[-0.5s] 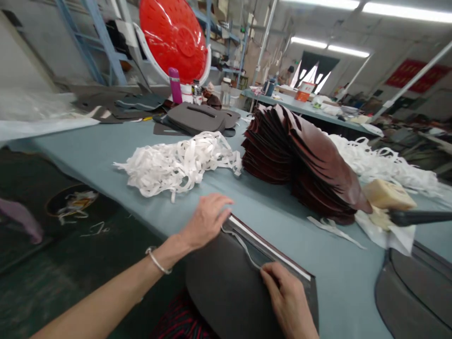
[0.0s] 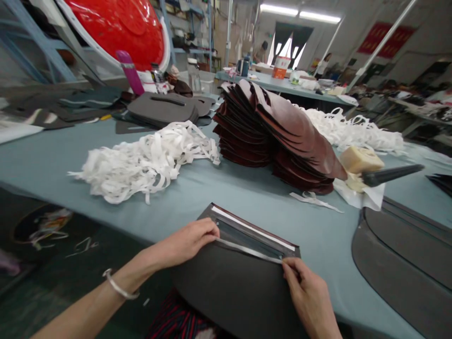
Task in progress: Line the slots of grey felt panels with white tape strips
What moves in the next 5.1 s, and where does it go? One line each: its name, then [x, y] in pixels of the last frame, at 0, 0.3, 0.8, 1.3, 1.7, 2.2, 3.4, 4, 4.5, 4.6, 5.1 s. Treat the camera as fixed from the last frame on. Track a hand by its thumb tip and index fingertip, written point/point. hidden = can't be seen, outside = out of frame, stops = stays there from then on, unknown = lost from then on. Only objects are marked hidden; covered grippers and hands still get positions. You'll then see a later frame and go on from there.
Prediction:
grey slotted felt panel with brown backing: [237, 278] [237, 278] [237, 278] [237, 278] [237, 278] [237, 278] [238, 274] [222, 243] [226, 244] [225, 245] [224, 257]
white tape strip: [249, 251] [249, 248] [247, 246] [248, 244] [249, 243] [247, 243] [232, 237] [225, 214] [238, 227] [244, 232] [233, 226]
left hand: [215, 233]/[215, 240] [216, 234]/[219, 232] [212, 228]/[212, 234] [210, 225]/[210, 230] [214, 228]/[217, 227] [219, 257]/[230, 234] [216, 229]/[215, 214] [200, 196]/[201, 184] [203, 212]/[209, 203] [203, 215]/[216, 203] [206, 215]/[216, 211]
right hand: [286, 265]/[283, 268] [285, 261]/[284, 267] [281, 264]/[283, 271] [282, 262]/[282, 270] [286, 260]/[285, 269] [290, 264]/[290, 272] [255, 247]/[250, 251] [245, 227]/[247, 232] [225, 212]/[219, 213] [221, 212]/[213, 211] [252, 244]/[243, 236]

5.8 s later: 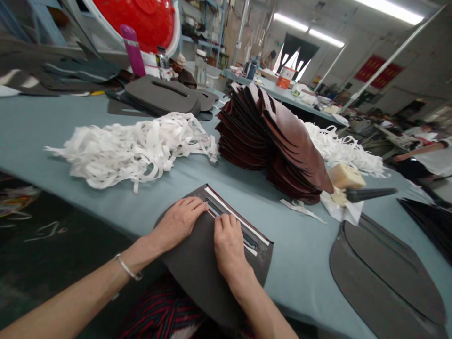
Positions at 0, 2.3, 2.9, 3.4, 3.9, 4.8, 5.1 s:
grey slotted felt panel with brown backing: [213, 256] [224, 226] stops
white tape strip: [230, 227] hidden hidden hidden [220, 231] stops
white tape strip: hidden hidden hidden [139, 171] [209, 217] [218, 242] [216, 244]
left hand: [199, 214]/[210, 210] [175, 174]/[184, 171] [132, 174]/[132, 156] [132, 176]/[133, 157] [164, 189]/[164, 174] [178, 221]/[179, 226] [177, 224]/[177, 229]

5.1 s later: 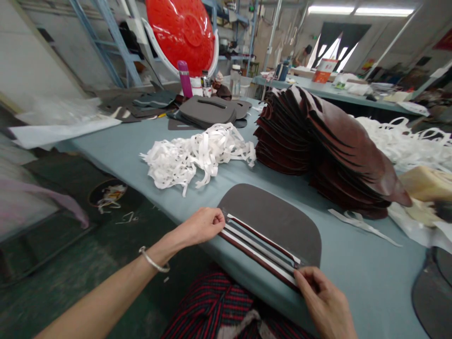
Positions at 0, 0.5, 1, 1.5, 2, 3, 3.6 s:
white tape strip: [263, 236] [263, 236] [263, 236] [263, 236] [263, 236] [251, 219] [262, 230]
white tape strip: [258, 249] [259, 249] [261, 249] [260, 246] [255, 233] [249, 228] [255, 243]
left hand: [223, 224]/[222, 228] [221, 223]/[222, 226] [224, 222]/[224, 223] [229, 250]/[241, 234] [237, 244]/[247, 228] [237, 228]/[238, 216] [238, 228]/[242, 212]
right hand: [296, 273]/[298, 282] [297, 271]/[298, 281] [298, 272]/[298, 282] [302, 274]/[302, 282] [281, 260]/[271, 243] [265, 233]/[262, 236] [268, 252]/[257, 241]

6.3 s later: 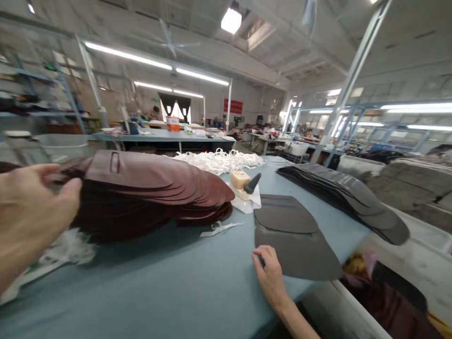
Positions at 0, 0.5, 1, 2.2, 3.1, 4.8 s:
grey slotted felt panel: [300, 252] [293, 245] [291, 288] outside outside outside
right hand: [256, 253]/[253, 253] [267, 227]/[275, 221] [251, 276]/[254, 264] [220, 274]/[229, 269] [200, 305]/[194, 294] unknown

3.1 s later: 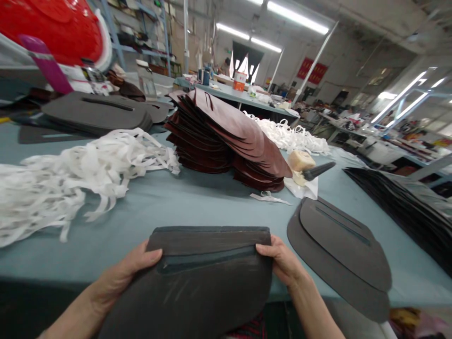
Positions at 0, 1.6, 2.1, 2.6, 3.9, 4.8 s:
grey slotted felt panel: [198, 287] [196, 282] [200, 273] [203, 277] stops
left hand: [170, 252]/[180, 233] [142, 270]/[157, 248] [150, 243]/[156, 233] [96, 224]/[97, 224] [178, 231]/[174, 236] [173, 222]/[171, 228]

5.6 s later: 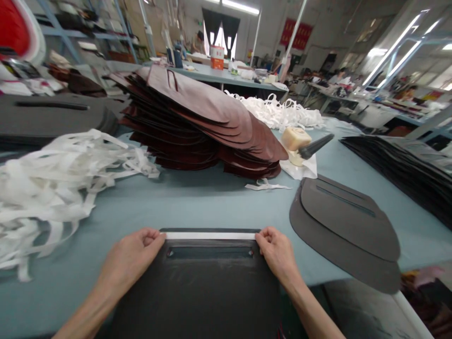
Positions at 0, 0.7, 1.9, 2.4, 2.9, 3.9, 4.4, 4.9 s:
grey slotted felt panel: [205, 287] [205, 287] [227, 236] [199, 287] [191, 309] [138, 282] stops
white tape strip: [210, 235] [199, 234] [224, 237] [208, 239] [210, 242] [154, 248] stops
white tape strip: hidden hidden hidden hidden hidden hidden [12, 245] [129, 265]
left hand: [165, 234]/[158, 242] [174, 255]/[184, 237] unknown
right hand: [260, 236]/[260, 244] [215, 243]/[211, 238] [178, 234]/[182, 234] [252, 252]/[246, 250] [203, 244]/[196, 240] [57, 261]/[56, 267] [42, 246]/[43, 252] [150, 264]/[151, 274]

